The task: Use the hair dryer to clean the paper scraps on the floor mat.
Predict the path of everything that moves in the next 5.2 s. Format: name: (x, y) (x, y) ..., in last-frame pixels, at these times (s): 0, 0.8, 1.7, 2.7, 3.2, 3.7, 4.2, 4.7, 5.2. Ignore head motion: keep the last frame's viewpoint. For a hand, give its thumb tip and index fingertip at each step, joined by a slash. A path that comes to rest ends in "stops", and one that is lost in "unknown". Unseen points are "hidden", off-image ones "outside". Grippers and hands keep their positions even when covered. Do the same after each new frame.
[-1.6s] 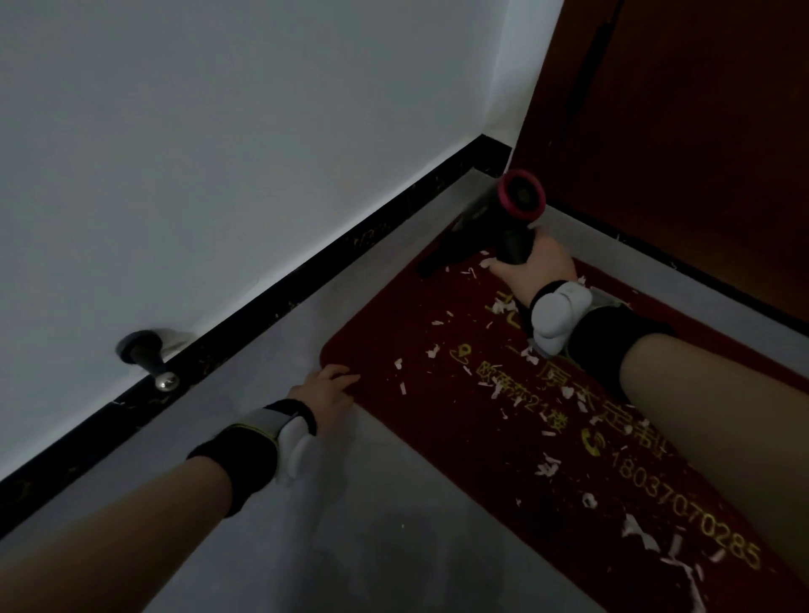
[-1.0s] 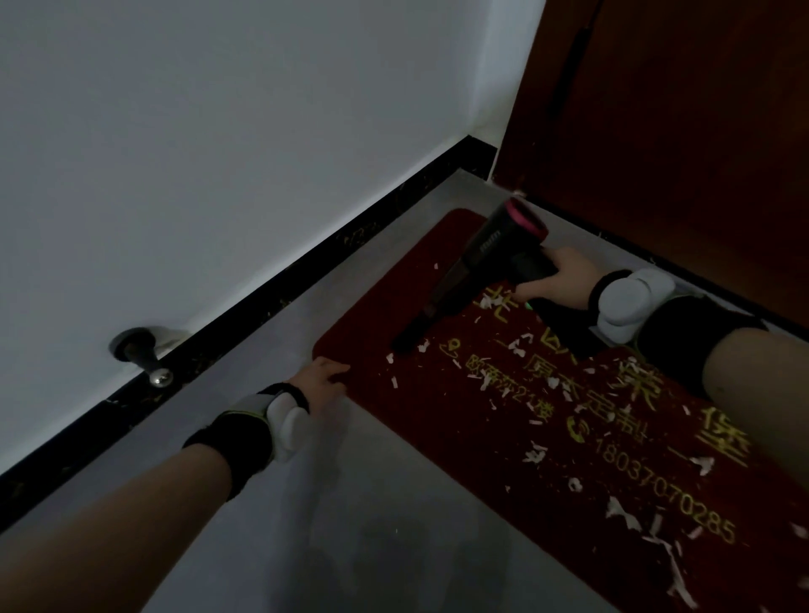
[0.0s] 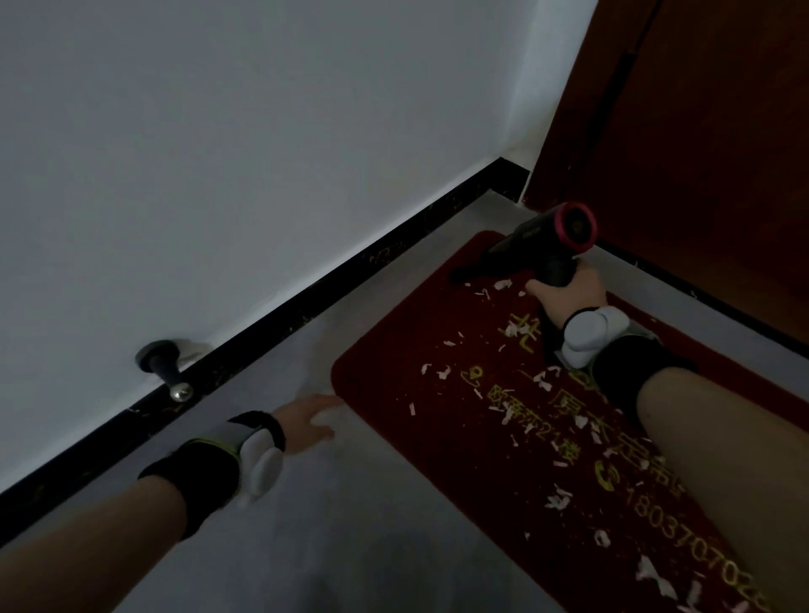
black hair-dryer-style handheld vacuum with pink ring: (537, 246) (508, 240) (480, 243) (553, 244) (579, 244) (595, 247) (591, 260) (621, 247) (596, 250)
left hand: (336, 426)/(343, 393) (356, 396)/(364, 367) (355, 399)/(358, 383) (368, 416)/(365, 384) (370, 410)/(368, 381) (358, 418)/(365, 383) (359, 416)/(364, 384) (350, 404)/(364, 377) (341, 400)/(366, 379)
right hand: (524, 281)/(548, 277) (496, 281)/(520, 265) (484, 282)/(498, 275) (560, 283)/(571, 276) (585, 275)/(603, 269) (585, 279)/(603, 274) (596, 293)/(610, 292) (607, 279)/(632, 275) (575, 282)/(586, 291)

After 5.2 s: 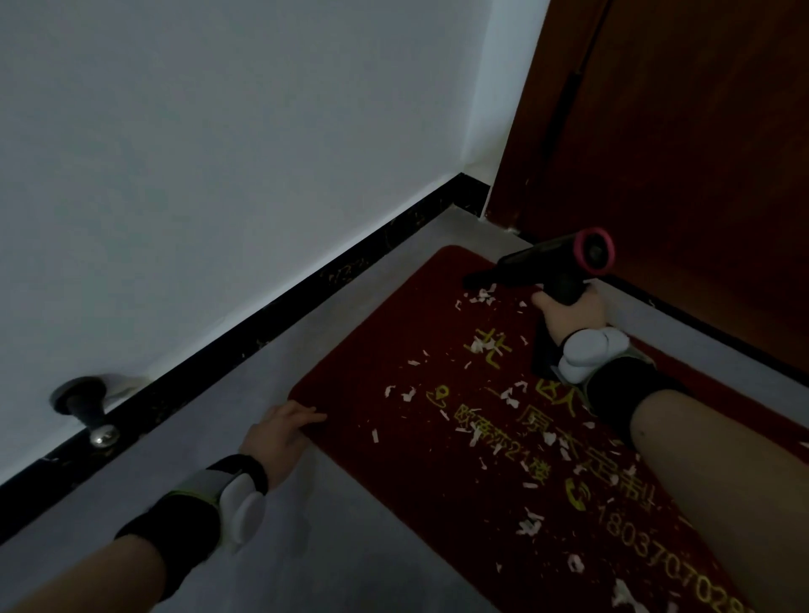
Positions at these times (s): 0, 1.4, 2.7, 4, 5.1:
black hair-dryer-style handheld vacuum with pink ring: (554, 263) (490, 270) (607, 296) (570, 273) (510, 261)
left hand: (299, 431)/(326, 406) (308, 430)/(333, 402) (312, 438)/(331, 400) (311, 447)/(329, 402) (308, 462)/(325, 412)
right hand: (536, 296)/(547, 304) (476, 302)/(493, 297) (595, 295)/(615, 315) (568, 303)/(620, 286) (507, 289)/(569, 241)

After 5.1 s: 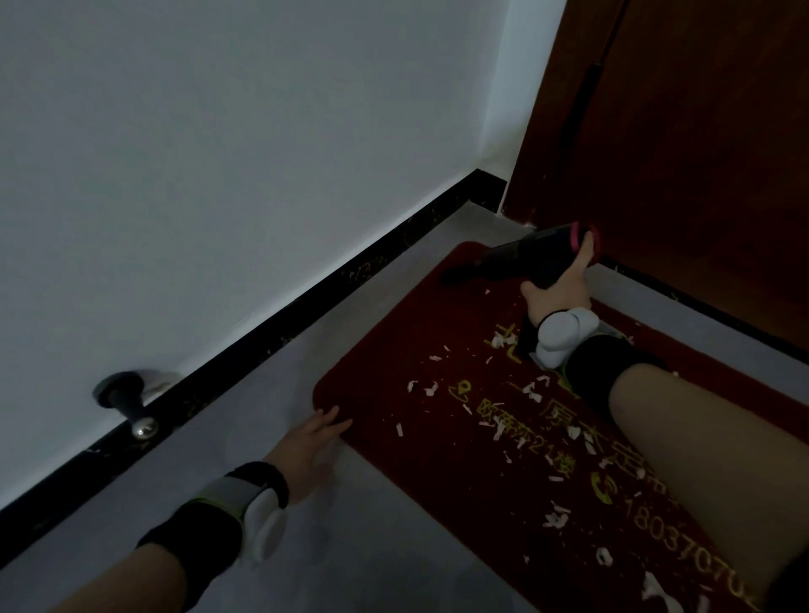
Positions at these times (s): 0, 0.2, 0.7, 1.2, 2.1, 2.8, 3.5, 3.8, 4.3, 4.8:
black hair-dryer-style handheld vacuum with pink ring: (532, 255) (534, 261) (612, 259) (544, 287) (531, 279) (533, 268) (522, 325) (550, 280) (503, 329) (535, 281)
right hand: (530, 283)/(593, 234) (538, 293)/(595, 237) (608, 278)/(679, 232) (563, 317)/(599, 254) (544, 314)/(587, 242) (556, 307)/(586, 224) (557, 359)/(560, 279) (573, 319)/(609, 238) (528, 365)/(535, 280) (549, 316)/(596, 244)

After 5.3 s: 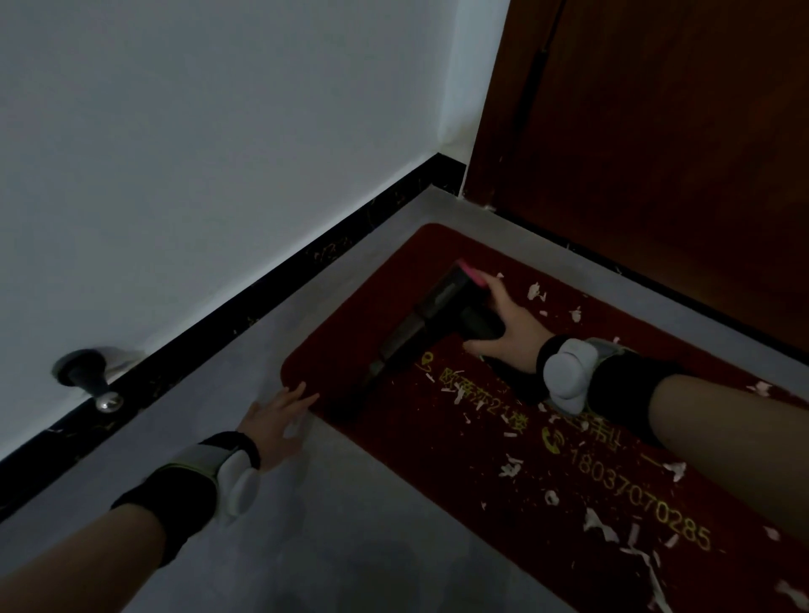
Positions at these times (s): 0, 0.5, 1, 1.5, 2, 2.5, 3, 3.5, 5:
black hair-dryer-style handheld vacuum with pink ring: (440, 311) (456, 289) (505, 245) (511, 216) (452, 243) (413, 277) (466, 279) (343, 328) (510, 250)
left hand: (302, 433)/(315, 382) (296, 432)/(312, 381) (289, 418)/(317, 388) (293, 423)/(316, 387) (292, 436)/(312, 388) (291, 439)/(311, 388) (285, 443)/(286, 388) (216, 459)/(203, 403) (311, 429)/(314, 376)
right hand: (462, 344)/(469, 269) (467, 319)/(488, 253) (506, 265)/(559, 227) (502, 243)/(552, 196) (454, 285)/(489, 211) (435, 313)/(458, 239) (479, 312)/(511, 246) (379, 365)/(380, 279) (526, 279)/(564, 213)

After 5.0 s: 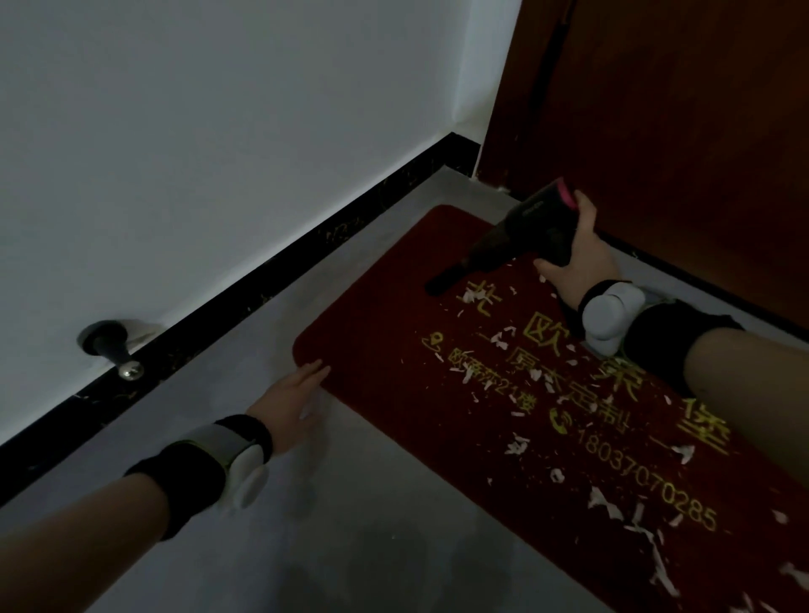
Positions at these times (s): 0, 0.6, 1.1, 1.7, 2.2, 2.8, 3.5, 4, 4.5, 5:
black hair-dryer-style handheld vacuum with pink ring: (523, 230) (488, 295) (538, 236) (509, 276) (543, 232) (541, 256) (545, 244) (521, 280) (550, 240) (519, 266)
left hand: (323, 404)/(326, 353) (330, 413)/(351, 377) (327, 419)/(350, 379) (328, 420)/(348, 379) (324, 422)/(348, 380) (324, 425)/(347, 379) (323, 423)/(346, 379) (325, 423)/(347, 378) (320, 422)/(345, 378) (316, 417)/(342, 373)
right hand: (539, 259)/(580, 191) (523, 325)/(523, 252) (561, 272)/(592, 193) (539, 315)/(550, 234) (567, 264)/(599, 188) (567, 296)/(591, 213) (572, 279)/(601, 197) (553, 316)/(562, 245) (577, 272)/(610, 194) (537, 306)/(575, 232)

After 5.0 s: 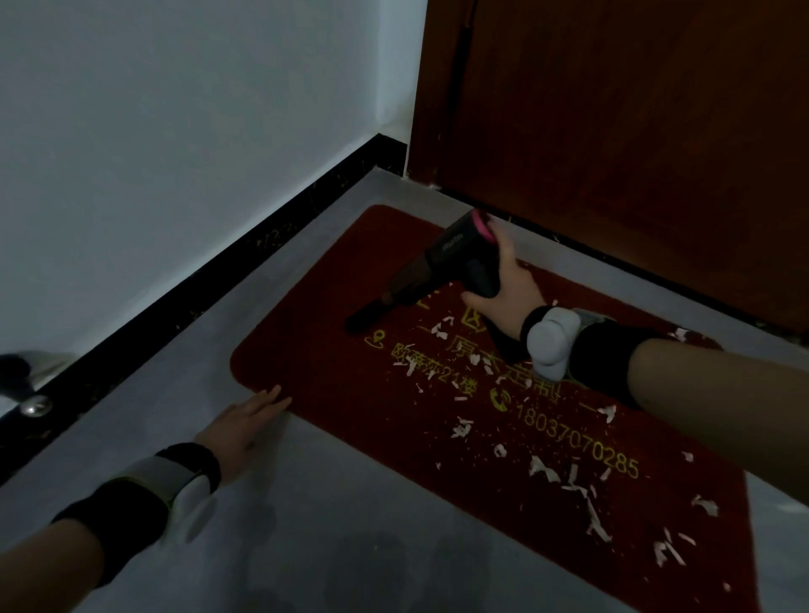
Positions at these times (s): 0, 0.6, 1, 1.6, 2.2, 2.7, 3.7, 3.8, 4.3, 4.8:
black hair-dryer-style handheld vacuum with pink ring: (444, 257) (417, 253) (463, 233) (406, 296) (488, 235) (485, 230) (543, 225) (540, 226) (526, 226) (519, 210)
left hand: (261, 429)/(285, 382) (260, 437)/(284, 386) (258, 437)/(285, 385) (266, 437)/(288, 386) (261, 434)/(286, 384) (278, 417)/(294, 382) (296, 392)/(304, 367) (299, 391)/(305, 365) (311, 387)/(315, 358) (314, 390)/(313, 354)
right hand: (464, 293)/(490, 221) (445, 291)/(462, 214) (476, 271)/(509, 200) (429, 331)/(455, 256) (498, 259)/(537, 202) (507, 260)/(533, 194) (544, 239)/(601, 208) (545, 239)/(598, 209) (534, 244)/(581, 209) (519, 226)/(569, 191)

